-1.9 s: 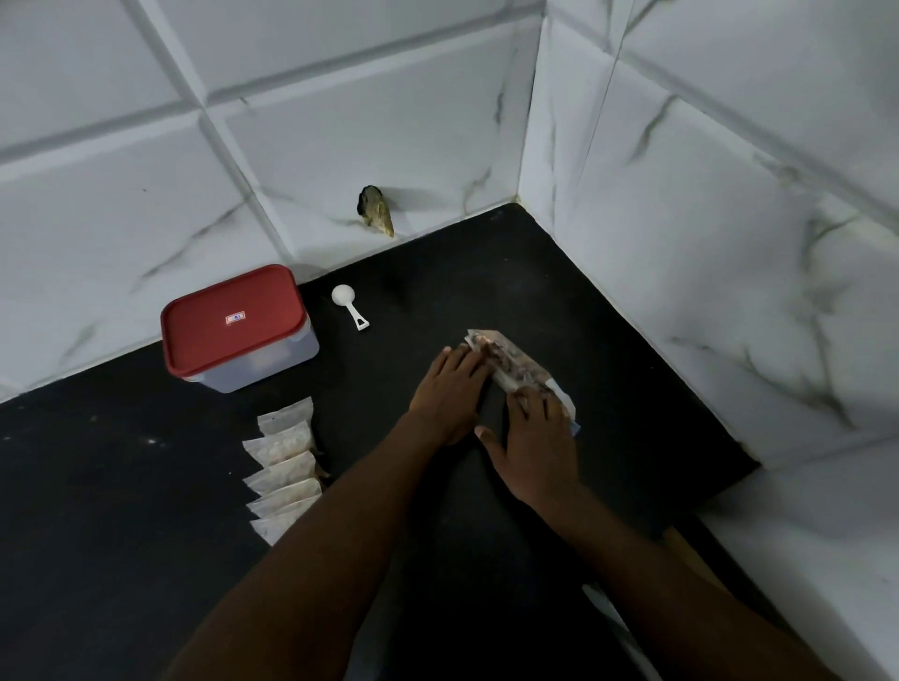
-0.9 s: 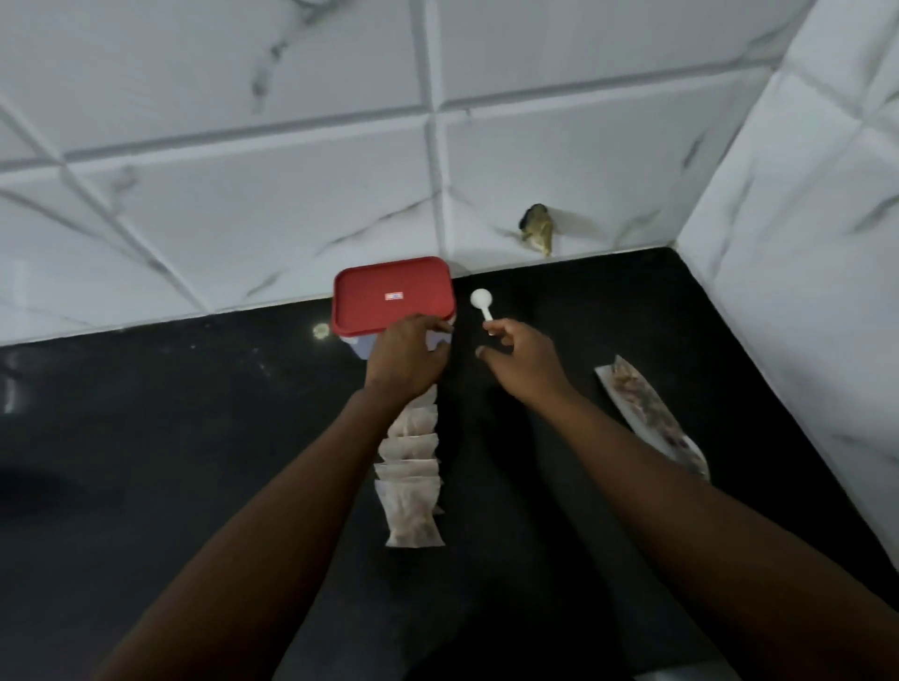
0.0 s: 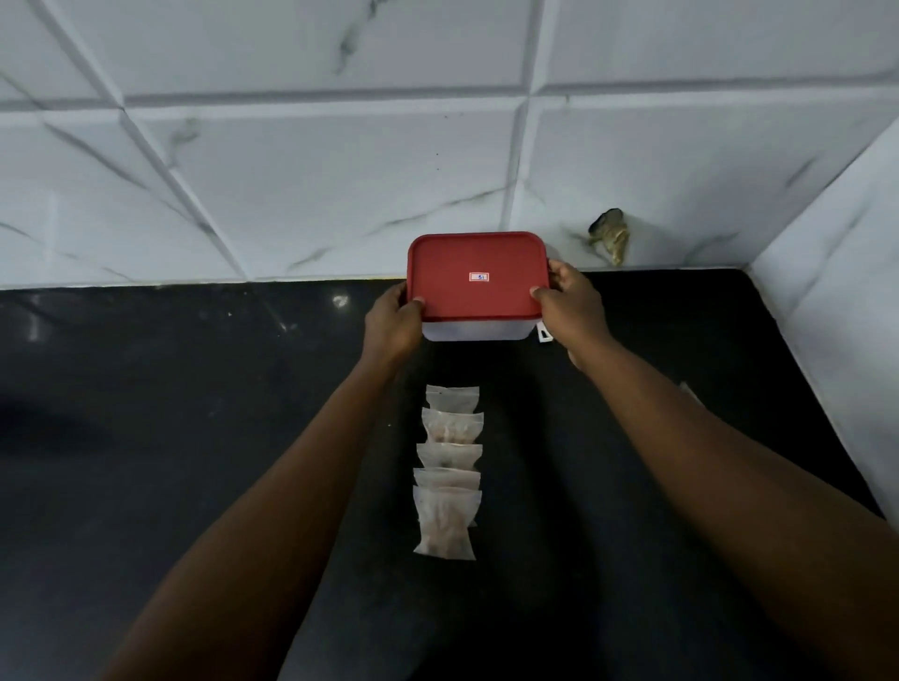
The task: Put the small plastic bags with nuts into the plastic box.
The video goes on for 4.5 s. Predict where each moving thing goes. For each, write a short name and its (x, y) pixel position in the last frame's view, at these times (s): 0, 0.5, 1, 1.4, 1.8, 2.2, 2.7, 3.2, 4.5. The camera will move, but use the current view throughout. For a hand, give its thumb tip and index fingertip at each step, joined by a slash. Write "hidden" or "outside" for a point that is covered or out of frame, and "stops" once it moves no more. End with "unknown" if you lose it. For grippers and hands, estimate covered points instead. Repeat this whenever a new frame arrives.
clear plastic box: (479, 323) (584, 426) (581, 475) (592, 458) (596, 462) (586, 443) (603, 446) stops
red box lid: (478, 277) (598, 393) (607, 445) (617, 446) (619, 446) (617, 373) (693, 368) (618, 333) (637, 329)
left hand: (414, 300)/(416, 288) (566, 459)/(548, 408) (593, 517)/(537, 445) (555, 504)/(531, 458) (556, 500)/(532, 468) (561, 501)/(536, 462) (563, 395)/(565, 380) (540, 363)/(546, 348) (594, 324)/(597, 330)
right hand: (538, 289)/(538, 263) (671, 410)/(672, 373) (623, 467)/(647, 408) (546, 500)/(558, 435) (558, 484)/(558, 436) (634, 397)/(629, 368) (811, 313)/(778, 293) (713, 346)/(702, 332) (705, 360)/(701, 358)

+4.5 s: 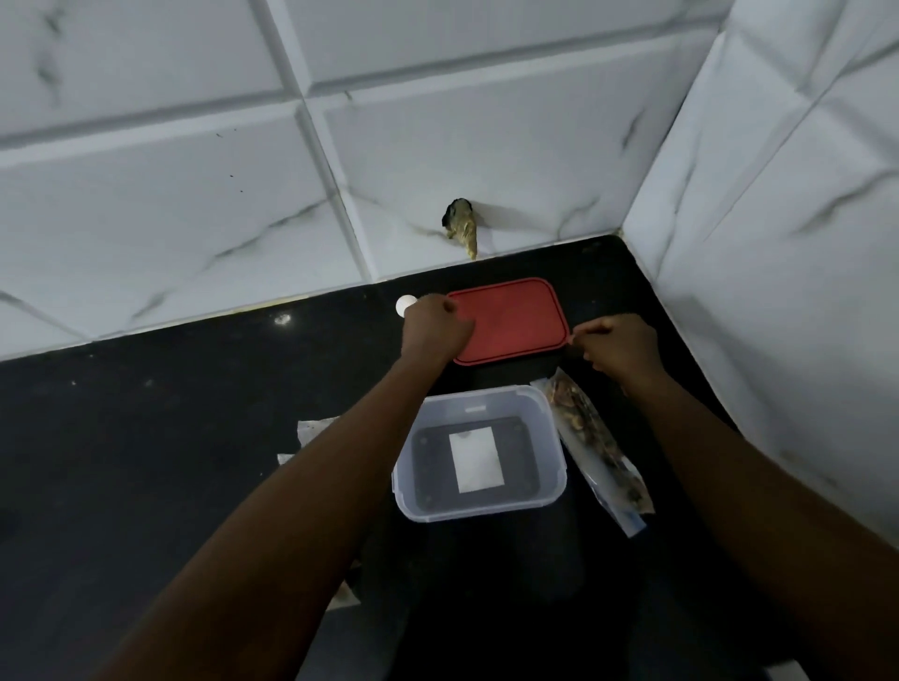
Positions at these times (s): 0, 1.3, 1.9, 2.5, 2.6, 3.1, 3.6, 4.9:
long plastic bag of nuts: (596, 449) (632, 436) (522, 384) (473, 416) (473, 415) (475, 424) (483, 421) (505, 407)
left hand: (458, 324)/(459, 332) (599, 418)/(623, 393) (481, 364)/(491, 364) (445, 404)/(454, 396) (443, 404)/(453, 394) (449, 401)/(456, 402) (445, 452)/(459, 440) (325, 502)/(333, 484)
right hand: (574, 340)/(568, 340) (685, 435)/(671, 439) (580, 377)/(563, 371) (534, 400)/(526, 391) (528, 396)/(519, 392) (534, 444)/(535, 431) (498, 444)/(491, 433) (363, 502)/(356, 479)

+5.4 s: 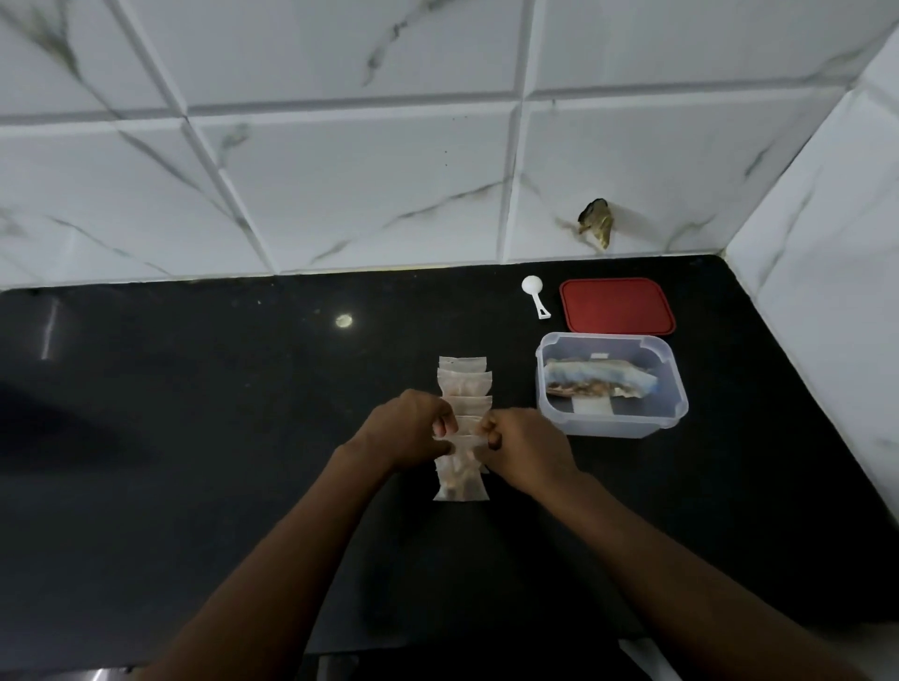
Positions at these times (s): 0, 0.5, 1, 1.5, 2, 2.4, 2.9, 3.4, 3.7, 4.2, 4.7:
small bag of nuts: (461, 469) (492, 422) (592, 372) (576, 388) stops
small bag of nuts: (467, 441) (467, 441) (467, 441) (467, 441) (467, 441) (461, 452) (542, 369) (633, 387) (621, 389) (606, 385) (606, 385)
left hand: (452, 447)/(455, 433) (486, 404)/(490, 406) (585, 349)/(591, 337) (555, 369)/(574, 365) (494, 383)/(498, 379) (459, 428)/(461, 421) (535, 351)/(542, 342) (610, 370)/(624, 367) (600, 363)/(615, 366) (562, 343)/(567, 337) (453, 417)/(463, 403)
right hand: (474, 448)/(478, 435) (519, 412)/(513, 408) (616, 351)/(618, 347) (593, 382)/(592, 384) (528, 386)/(521, 376) (477, 424)/(477, 425) (567, 346)/(561, 348) (653, 368)/(644, 366) (644, 367)/(629, 365) (597, 347)/(591, 336) (477, 412)/(473, 403)

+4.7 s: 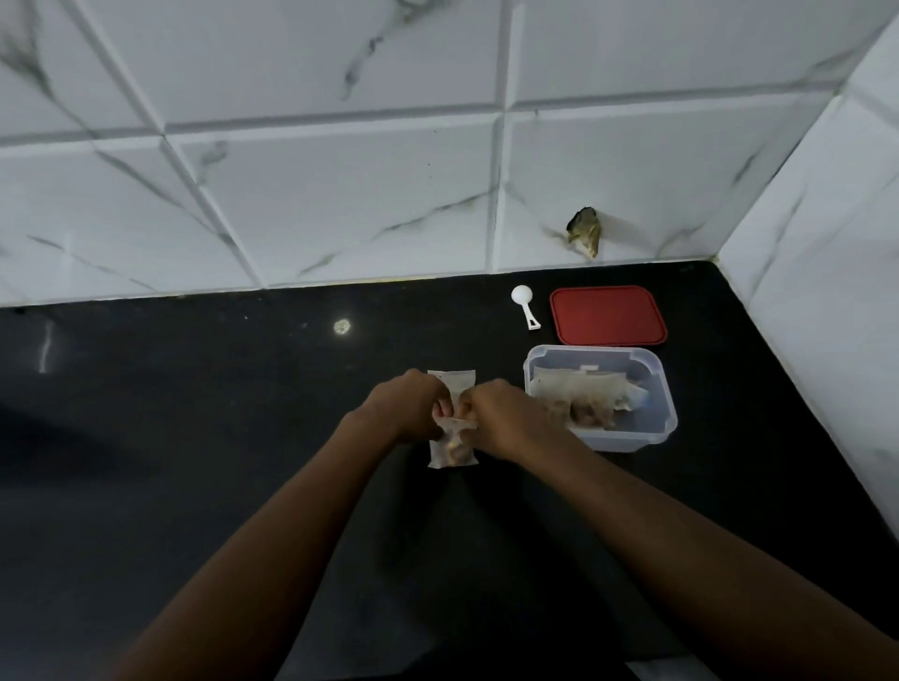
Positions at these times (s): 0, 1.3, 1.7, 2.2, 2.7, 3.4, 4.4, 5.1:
small bag of nuts: (452, 442) (565, 409) (574, 417) stops
small bag of nuts: (460, 402) (460, 402) (460, 402) (449, 420) (514, 368) (636, 408) hidden (600, 403)
small bag of nuts: (452, 379) (452, 379) (452, 379) (452, 379) (452, 379) (452, 379) (452, 379) (454, 403)
left hand: (440, 434)/(450, 419) (546, 388)/(549, 383) (495, 366)/(503, 358) (435, 403)/(443, 400) (506, 343)/(512, 342) (615, 386)/(619, 387) (457, 375)/(468, 367) (435, 382)/(438, 372)
right hand: (464, 429)/(460, 420) (581, 403)/(572, 402) (537, 372)/(534, 361) (468, 407)/(460, 399) (543, 344)/(537, 347) (655, 395)/(650, 390) (501, 372)/(488, 366) (459, 388)/(462, 380)

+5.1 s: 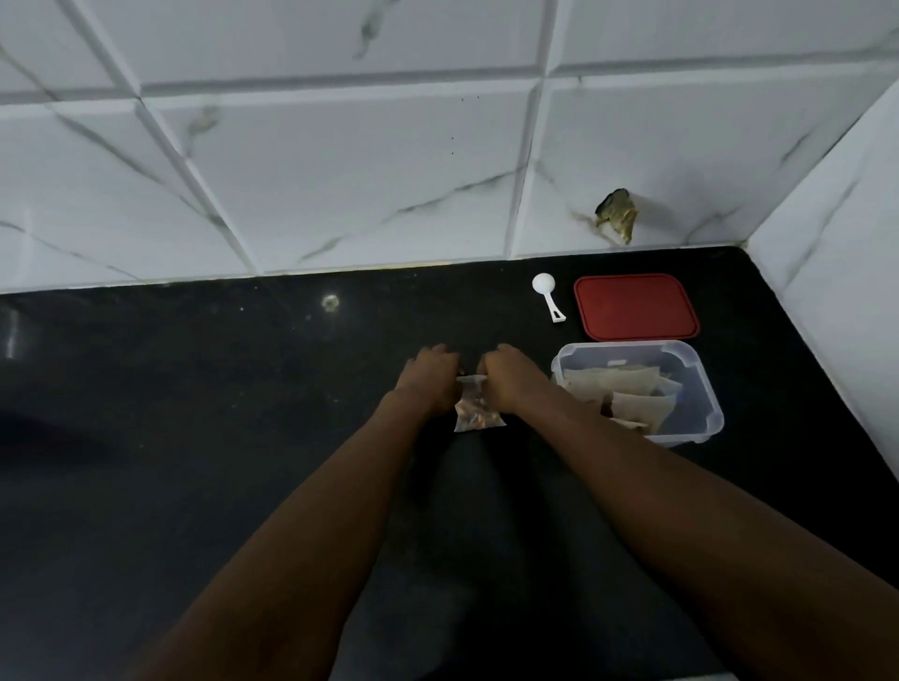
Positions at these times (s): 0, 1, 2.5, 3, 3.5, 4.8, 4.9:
red box lid: (636, 307) (636, 307) (636, 307) (640, 307) (625, 312) (627, 386) (627, 387)
small bag of nuts: (476, 404) (689, 377) (668, 407) (668, 407) (668, 407) hidden hidden
left hand: (455, 382)/(457, 370) (661, 348)/(666, 343) (635, 369)/(638, 364) (612, 313)/(599, 313) (605, 301)/(595, 306) (575, 413)/(573, 380) (577, 415)/(575, 383)
right hand: (482, 388)/(484, 379) (708, 349)/(702, 350) (684, 372)/(680, 356) (691, 319)/(694, 303) (665, 305)/(689, 294) (710, 412)/(709, 368) (711, 413)/(710, 368)

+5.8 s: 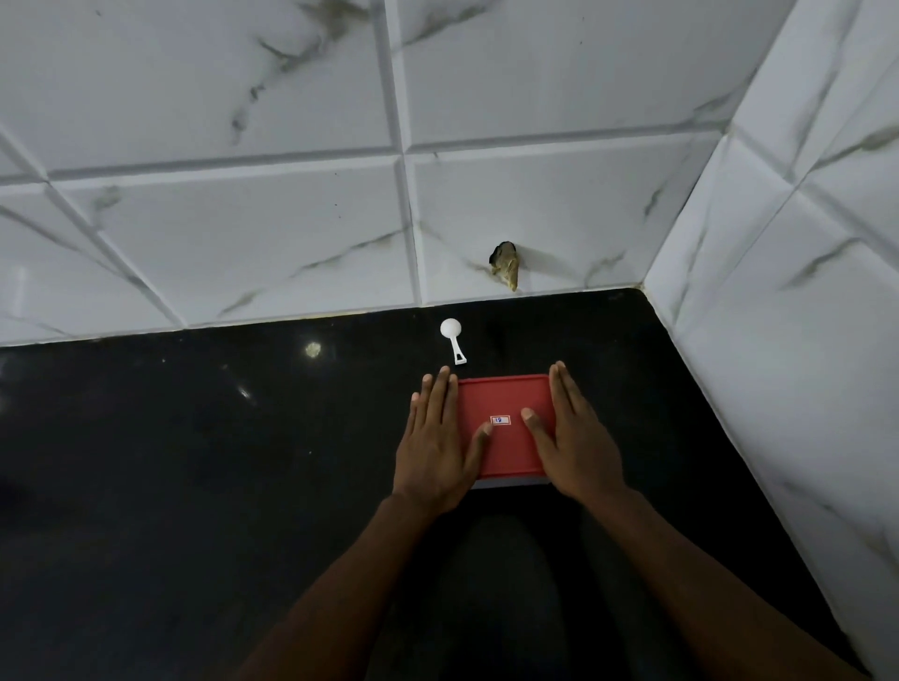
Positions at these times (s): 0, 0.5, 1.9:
clear plastic box: (507, 480) (507, 480) (371, 380)
red box lid: (503, 424) (500, 422) (360, 334)
left hand: (489, 424)/(450, 374) (476, 416)/(450, 374) (316, 332)/(305, 312)
right hand: (528, 407)/(558, 364) (530, 407)/(555, 363) (393, 318)/(417, 293)

